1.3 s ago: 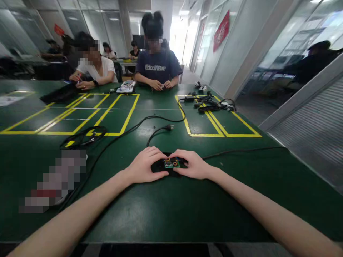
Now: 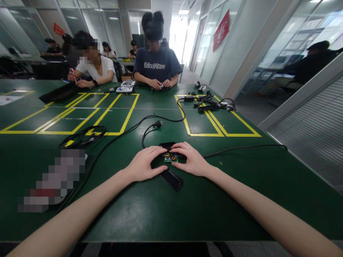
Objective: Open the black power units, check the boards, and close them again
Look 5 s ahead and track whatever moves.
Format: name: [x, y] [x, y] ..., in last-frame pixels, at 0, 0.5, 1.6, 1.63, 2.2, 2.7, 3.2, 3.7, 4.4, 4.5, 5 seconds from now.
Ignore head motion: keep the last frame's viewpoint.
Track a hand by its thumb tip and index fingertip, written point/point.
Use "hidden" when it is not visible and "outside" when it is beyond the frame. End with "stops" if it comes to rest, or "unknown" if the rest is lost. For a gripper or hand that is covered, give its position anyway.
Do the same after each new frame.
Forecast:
black power unit bottom shell: [172, 179] [171, 176] [170, 164] stops
left hand: [166, 167]/[169, 152] [162, 165]/[169, 150] [157, 155]/[163, 150] [157, 155]/[163, 150] [158, 155]/[163, 152] [156, 152]/[160, 150] [163, 159]/[163, 147] [157, 154]/[164, 147] [157, 152]/[163, 144] [156, 150]/[162, 144] [156, 157]/[158, 159]
right hand: [172, 163]/[168, 154] [171, 168]/[167, 152] [175, 160]/[169, 150] [175, 160]/[169, 150] [181, 157]/[176, 154] [179, 154]/[178, 154] [174, 160]/[171, 146] [176, 161]/[171, 149] [175, 154]/[172, 147] [178, 152]/[175, 148] [182, 158]/[181, 159]

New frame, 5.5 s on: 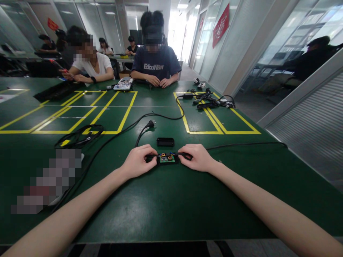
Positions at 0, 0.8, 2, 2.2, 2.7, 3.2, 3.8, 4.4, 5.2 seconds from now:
black power unit top cover: [166, 142] [166, 142] [166, 142] [166, 142] [165, 142] [166, 146] [167, 150] [167, 152] [167, 155]
left hand: [155, 157]/[156, 159] [160, 164]/[160, 155] [152, 158]/[155, 159] [153, 157]/[156, 159] [160, 160]/[160, 145] [160, 162]/[161, 149] [159, 162]/[156, 156] stops
right hand: [179, 156]/[178, 157] [179, 155]/[177, 155] [177, 157]/[176, 161] [178, 157]/[176, 161] [173, 151]/[167, 145] [176, 152]/[176, 152] [175, 152]/[171, 149] [180, 155]/[172, 154] [174, 164]/[166, 153]

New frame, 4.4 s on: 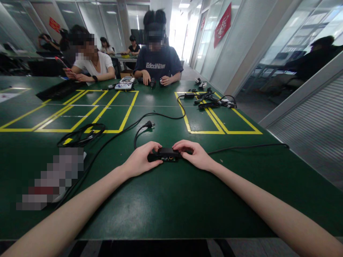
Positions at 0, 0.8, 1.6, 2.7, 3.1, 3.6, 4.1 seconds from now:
black power unit top cover: [169, 151] [168, 154] [170, 161] [170, 159] [170, 160] stops
black power unit bottom shell: [169, 161] [168, 160] [170, 168] stops
left hand: [161, 162]/[158, 154] [160, 162]/[160, 155] [161, 167]/[163, 162] [168, 165]/[167, 155] [169, 166]/[167, 157] [170, 167]/[168, 156] [170, 165]/[165, 163]
right hand: [182, 154]/[174, 153] [176, 163]/[168, 153] [175, 171]/[166, 160] [170, 165]/[169, 157] [170, 167]/[168, 157] [175, 164]/[170, 158] [177, 164]/[169, 160]

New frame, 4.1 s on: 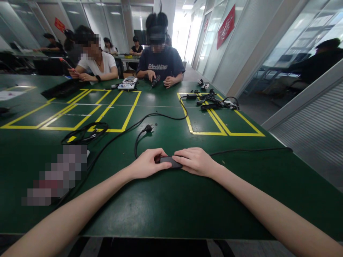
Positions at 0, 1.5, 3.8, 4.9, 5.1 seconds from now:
power unit circuit board with cord: [170, 162] [169, 158] [237, 132] [236, 131] [236, 130]
black power unit top cover: [170, 161] [169, 156] [240, 128] hidden hidden
left hand: [172, 164]/[167, 163] [169, 163]/[166, 159] [165, 163]/[170, 158] stops
right hand: [179, 164]/[171, 160] [175, 168]/[161, 159] [246, 125]/[241, 127] [229, 131]/[231, 129] [229, 132]/[232, 128]

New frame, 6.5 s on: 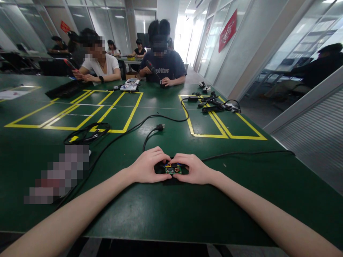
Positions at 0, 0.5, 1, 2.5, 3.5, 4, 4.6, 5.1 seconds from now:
power unit circuit board with cord: [173, 169] [173, 163] [172, 162] [172, 158] [171, 157] [171, 166] [171, 170] [170, 160]
black power unit top cover: [171, 161] [172, 149] [171, 151] [169, 147] stops
black power unit bottom shell: [172, 176] [174, 177] [173, 174] [172, 170] [172, 170] [172, 170] [171, 174] [171, 164]
left hand: [171, 175]/[170, 164] [170, 172]/[172, 157] [164, 161]/[165, 160] [164, 158]/[165, 151] [159, 157]/[156, 158] [157, 166]/[154, 168] [158, 170]/[154, 173] [159, 161]/[160, 162]
right hand: [173, 176]/[167, 168] [173, 169]/[169, 159] [174, 167]/[170, 158] [184, 159]/[183, 160] [185, 158]/[182, 158] [186, 165]/[182, 166] [184, 172]/[185, 170] [177, 166]/[181, 162]

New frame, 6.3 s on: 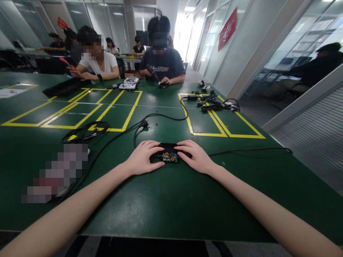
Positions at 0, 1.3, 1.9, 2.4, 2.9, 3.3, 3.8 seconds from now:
black power unit top cover: [168, 146] [171, 149] [171, 150] [171, 151] [171, 155] [171, 157] [170, 159]
left hand: [164, 165]/[165, 150] [163, 165]/[166, 145] [163, 164]/[166, 148] [163, 165]/[167, 149] [164, 164]/[167, 155] stops
right hand: [179, 152]/[173, 150] [179, 151]/[176, 146] [178, 153]/[176, 149] [178, 154]/[177, 150] [179, 163]/[178, 157] [178, 166]/[175, 159] [175, 165]/[166, 155]

